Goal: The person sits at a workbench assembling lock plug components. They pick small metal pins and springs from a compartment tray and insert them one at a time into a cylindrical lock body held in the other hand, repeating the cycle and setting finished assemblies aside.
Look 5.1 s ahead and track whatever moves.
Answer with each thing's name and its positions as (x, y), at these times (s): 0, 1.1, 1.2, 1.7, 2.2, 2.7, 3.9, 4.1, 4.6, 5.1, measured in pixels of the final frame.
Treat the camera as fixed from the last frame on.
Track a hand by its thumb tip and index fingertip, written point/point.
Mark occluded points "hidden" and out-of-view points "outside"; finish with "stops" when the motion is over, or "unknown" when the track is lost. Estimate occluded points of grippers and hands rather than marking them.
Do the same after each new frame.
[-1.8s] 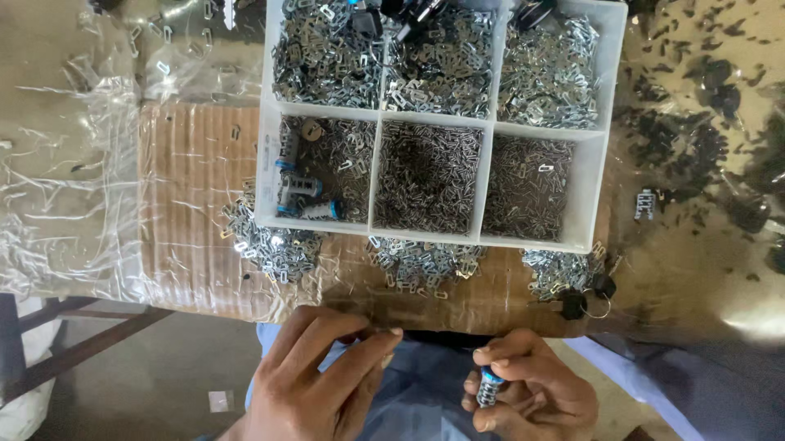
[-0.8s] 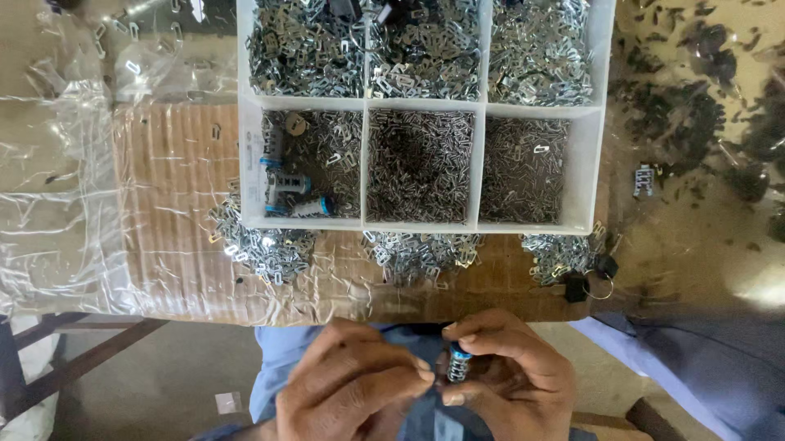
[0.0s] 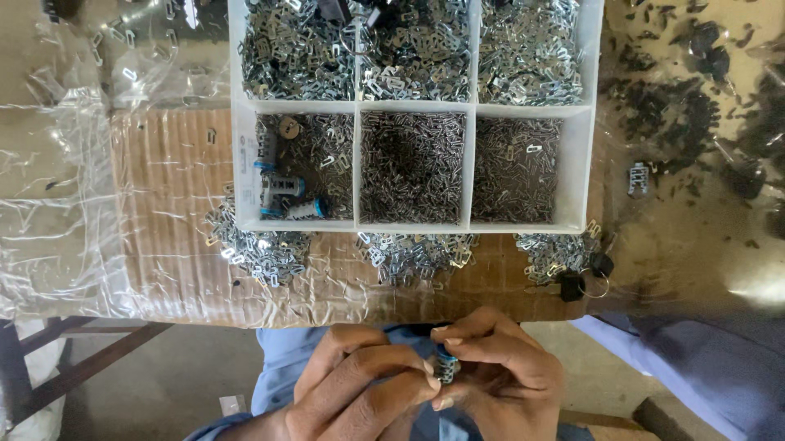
grey lock plug with blue cap: (445, 365) (471, 373) (472, 365) (455, 366) (506, 373) (516, 375) (438, 376) (444, 375) (448, 365) (457, 366)
left hand: (438, 376)/(427, 372) (387, 351)/(408, 333) (422, 354)/(419, 355) (435, 404)/(442, 377) (468, 327)/(492, 277) (476, 326)/(480, 290) (372, 343)/(355, 327) (334, 337)/(321, 302) (412, 389)/(405, 378) (448, 394)/(443, 385)
right hand: (436, 385)/(451, 348) (456, 389)/(481, 348) (457, 390)/(481, 343) (448, 390)/(459, 354) (494, 404)/(516, 357) (502, 404)/(533, 357) (437, 398)/(441, 356) (437, 394)/(446, 354) (437, 386)/(454, 336) (452, 385)/(463, 348)

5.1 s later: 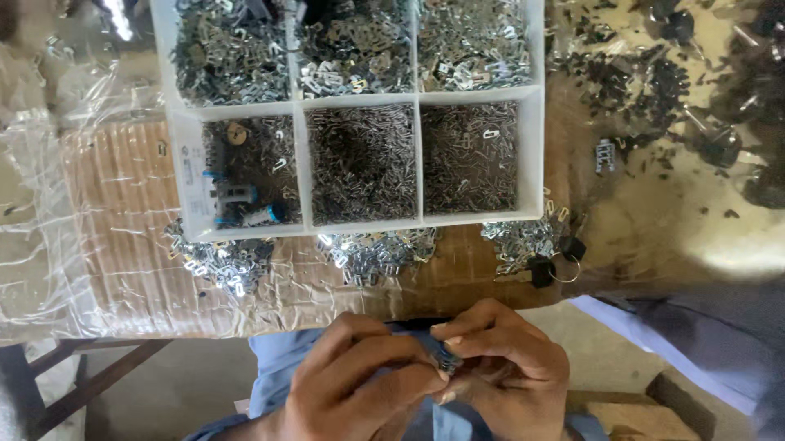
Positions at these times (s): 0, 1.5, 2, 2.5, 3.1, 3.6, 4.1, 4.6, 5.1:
grey lock plug with blue cap: (446, 359) (460, 361) (457, 352) (453, 352) (544, 322) (603, 302) (418, 342) hidden hidden
black-headed keys on a ring: (558, 263) (558, 263) (558, 263) (558, 263) (558, 263) (568, 283) (363, 344) hidden hidden
left hand: (435, 389)/(428, 380) (372, 348)/(361, 337) (358, 330)/(351, 322) (432, 368)/(426, 363) (457, 392)/(447, 351) (511, 318)/(528, 296) (404, 358)/(386, 335) (388, 367)/(394, 345) (325, 212)/(307, 194)
right hand: (443, 379)/(451, 340) (446, 381)/(463, 333) (445, 380)/(465, 329) (446, 379)/(463, 328) (449, 395)/(449, 364) (616, 289)/(593, 280) (448, 350)/(449, 335) (450, 362)/(446, 342) (351, 189)/(328, 118)

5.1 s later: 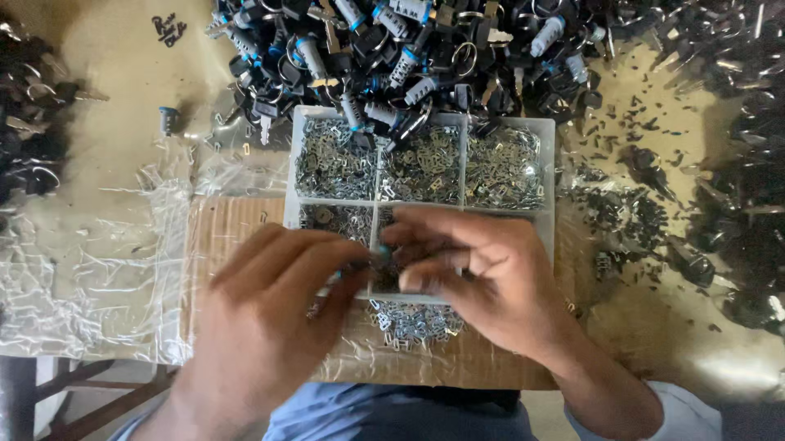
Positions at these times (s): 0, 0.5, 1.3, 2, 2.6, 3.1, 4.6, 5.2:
grey lock plug with blue cap: (383, 256) (468, 226) (480, 234) (469, 260) (465, 265) (468, 261) (467, 253) (457, 255)
left hand: (371, 281)/(360, 265) (417, 260)/(421, 244) (437, 261)/(429, 252) (445, 267)/(433, 250) (442, 265)/(425, 252) (438, 260)/(426, 243) (445, 259)/(430, 238) (454, 281)/(427, 244)
right hand: (401, 266)/(392, 214) (483, 236)/(473, 202) (495, 252)/(492, 221) (472, 273)/(480, 239) (468, 279)/(478, 250) (472, 278)/(484, 240) (469, 266)/(479, 237) (469, 272)/(470, 244)

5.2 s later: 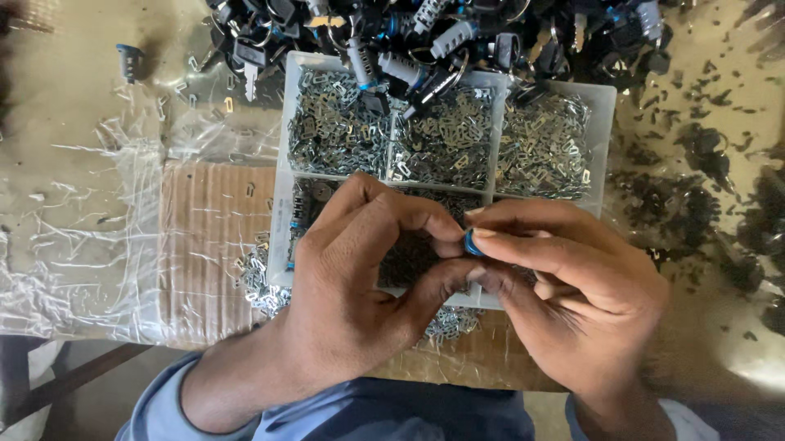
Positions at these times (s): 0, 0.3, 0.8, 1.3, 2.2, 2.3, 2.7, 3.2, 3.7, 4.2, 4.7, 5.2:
grey lock plug with blue cap: (473, 244) (501, 223) (492, 241) (492, 245) (503, 221) (498, 226) (494, 240) (489, 249) (504, 229) (510, 222) (508, 228) (500, 232)
left hand: (471, 276)/(443, 234) (454, 233)/(444, 219) (461, 254)/(455, 235) (446, 262)/(453, 246) (458, 241)/(447, 230) (462, 250)/(459, 233) (461, 258)/(463, 241) (457, 261)/(444, 249) (454, 233)/(441, 224) (459, 242)/(454, 229) (449, 243)/(451, 213) (469, 250)/(466, 228)
right hand: (485, 262)/(490, 233) (501, 257)/(530, 193) (496, 257)/(514, 224) (495, 258)/(511, 231) (498, 243)/(522, 187) (495, 246)/(516, 196) (496, 256)/(513, 215) (485, 259)/(504, 224) (494, 256)/(522, 203) (501, 250)/(533, 197) (502, 248)/(534, 200) (500, 251)/(525, 208)

